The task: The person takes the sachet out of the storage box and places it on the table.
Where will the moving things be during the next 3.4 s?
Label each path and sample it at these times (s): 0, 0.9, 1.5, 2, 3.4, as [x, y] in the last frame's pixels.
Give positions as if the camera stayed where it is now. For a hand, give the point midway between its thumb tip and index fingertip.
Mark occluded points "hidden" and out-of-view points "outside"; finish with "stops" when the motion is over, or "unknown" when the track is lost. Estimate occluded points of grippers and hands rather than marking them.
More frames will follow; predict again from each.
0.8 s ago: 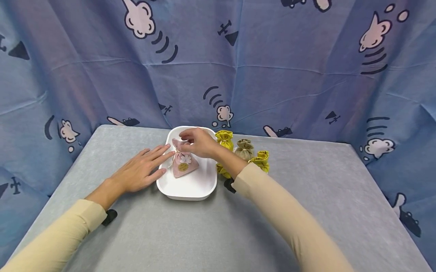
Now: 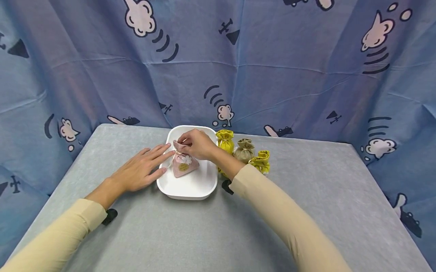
pink drawstring sachet: [184, 162] [188, 160] [197, 153] [211, 149] [250, 175]
right hand: [185, 147] [194, 145] [204, 137] [223, 132] [264, 158]

